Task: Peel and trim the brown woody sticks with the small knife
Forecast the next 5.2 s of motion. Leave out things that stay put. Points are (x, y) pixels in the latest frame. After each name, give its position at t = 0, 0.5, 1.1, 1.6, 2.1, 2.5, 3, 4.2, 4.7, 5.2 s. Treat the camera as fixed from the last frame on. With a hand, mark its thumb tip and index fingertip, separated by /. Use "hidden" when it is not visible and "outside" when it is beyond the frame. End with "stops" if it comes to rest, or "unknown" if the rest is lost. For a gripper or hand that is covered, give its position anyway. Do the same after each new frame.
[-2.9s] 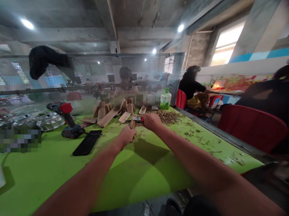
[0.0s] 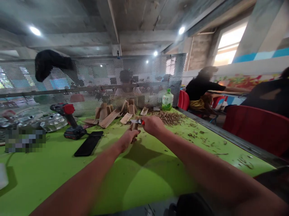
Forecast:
brown woody bark piece: (135, 129) (135, 128) (135, 126) (133, 125) (133, 127) (135, 126) (144, 134) (135, 126) stops
small red-handled knife: (142, 122) (143, 122) (146, 121) (148, 118) (143, 122) (145, 120) (173, 111) (146, 120) (154, 114) (144, 122)
right hand: (145, 124)/(143, 123) (147, 123)/(145, 123) (147, 121)/(147, 121) (149, 119)/(148, 119) (146, 123)/(144, 124) (147, 119)/(147, 120) (174, 112)/(175, 113) (147, 120)/(147, 120) (153, 116)/(153, 117) (144, 124)/(143, 123)

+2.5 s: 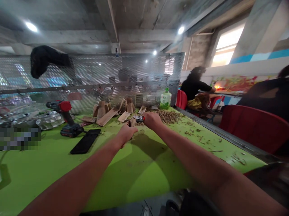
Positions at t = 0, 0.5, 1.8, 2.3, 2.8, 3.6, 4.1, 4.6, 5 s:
brown woody bark piece: (132, 124) (141, 132) (132, 124) (132, 126) (132, 125) (133, 122) (134, 121) (134, 122) (135, 124)
small red-handled knife: (143, 118) (171, 109) (143, 118) (152, 112) (141, 120) (157, 111) (145, 117) (146, 122) (147, 121)
left hand: (137, 130)/(136, 126) (142, 137)/(140, 129) (137, 131)/(135, 125) (136, 129)/(140, 127) unknown
right hand: (145, 117)/(145, 118) (171, 110)/(172, 112) (145, 118)/(145, 118) (151, 114)/(150, 115) (141, 122)/(140, 121) (155, 114)/(154, 114) (146, 119)/(145, 121) (138, 115)/(143, 123) (139, 118)/(145, 122)

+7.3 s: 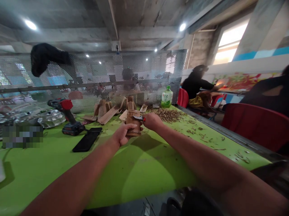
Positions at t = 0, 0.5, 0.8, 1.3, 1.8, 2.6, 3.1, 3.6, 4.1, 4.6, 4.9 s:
brown woody bark piece: (133, 122) (139, 125) (136, 122) (133, 121) (134, 121) (131, 119) (131, 119) (132, 119) (133, 120) (133, 120) (130, 120)
small red-handled knife: (143, 119) (160, 109) (149, 114) (144, 119) (147, 115) (147, 116) (149, 116) (149, 115) (149, 116) (150, 116) (145, 118)
left hand: (137, 126)/(140, 123) (142, 128)/(144, 125) (140, 126)/(141, 122) (137, 123)/(138, 119) (138, 123)/(140, 120) (135, 123)/(139, 121) (134, 119)/(133, 115) (137, 121)/(136, 117) (137, 121)/(136, 117) (136, 120)/(134, 116) (129, 113)/(133, 117)
right hand: (144, 120)/(145, 121) (159, 113)/(159, 114) (148, 117)/(145, 118) (145, 121)/(144, 122) (148, 116)/(148, 117) (148, 117)/(148, 118) (141, 115)/(141, 117) (140, 114)/(144, 119) (141, 114)/(145, 119) (141, 114)/(144, 119) (136, 119)/(137, 122)

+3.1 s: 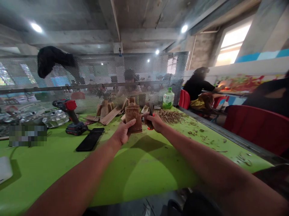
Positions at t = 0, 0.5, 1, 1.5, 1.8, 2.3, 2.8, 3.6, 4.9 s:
brown woody bark piece: (133, 119) (134, 120) (135, 121) (135, 121) (132, 121) (134, 126) (131, 124) (132, 125) (143, 130)
small red-handled knife: (151, 117) (150, 116) (151, 117) (151, 117) (147, 118) (141, 122) (138, 125) (141, 123) hidden
left hand: (136, 120)/(135, 116) (139, 122)/(138, 118) (139, 122)/(138, 118) (138, 120)/(136, 117) (131, 114)/(135, 117) (134, 119)/(137, 124) (129, 119)/(132, 124) (131, 119)/(132, 125) (138, 120)/(142, 127)
right hand: (143, 116)/(143, 118) (142, 115)/(146, 120) (143, 114)/(147, 120) (143, 115)/(145, 119) (138, 120)/(139, 123) (137, 125)/(138, 127) (139, 127)/(138, 128) (140, 124)/(140, 126) unknown

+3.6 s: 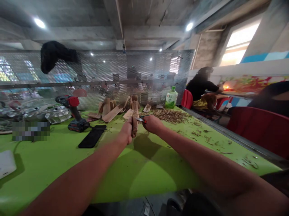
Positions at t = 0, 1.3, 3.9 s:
brown woody bark piece: (135, 124) (145, 128) (134, 123)
small red-handled knife: (144, 121) hidden (153, 112)
left hand: (133, 117)/(135, 123) (141, 119)/(145, 125) (134, 119)/(137, 122)

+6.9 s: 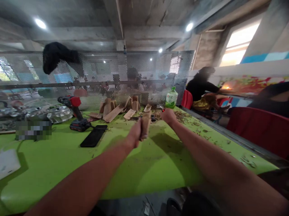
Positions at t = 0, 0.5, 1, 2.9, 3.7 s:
brown woody bark piece: (145, 125) (148, 126) (151, 127) hidden (135, 119)
small red-handled knife: (163, 110) (142, 125) (160, 112) (145, 122) (144, 122)
right hand: (160, 113)/(159, 114) (143, 125)/(143, 126) (158, 114)/(158, 115) (144, 121)/(144, 122) (145, 121)/(145, 122)

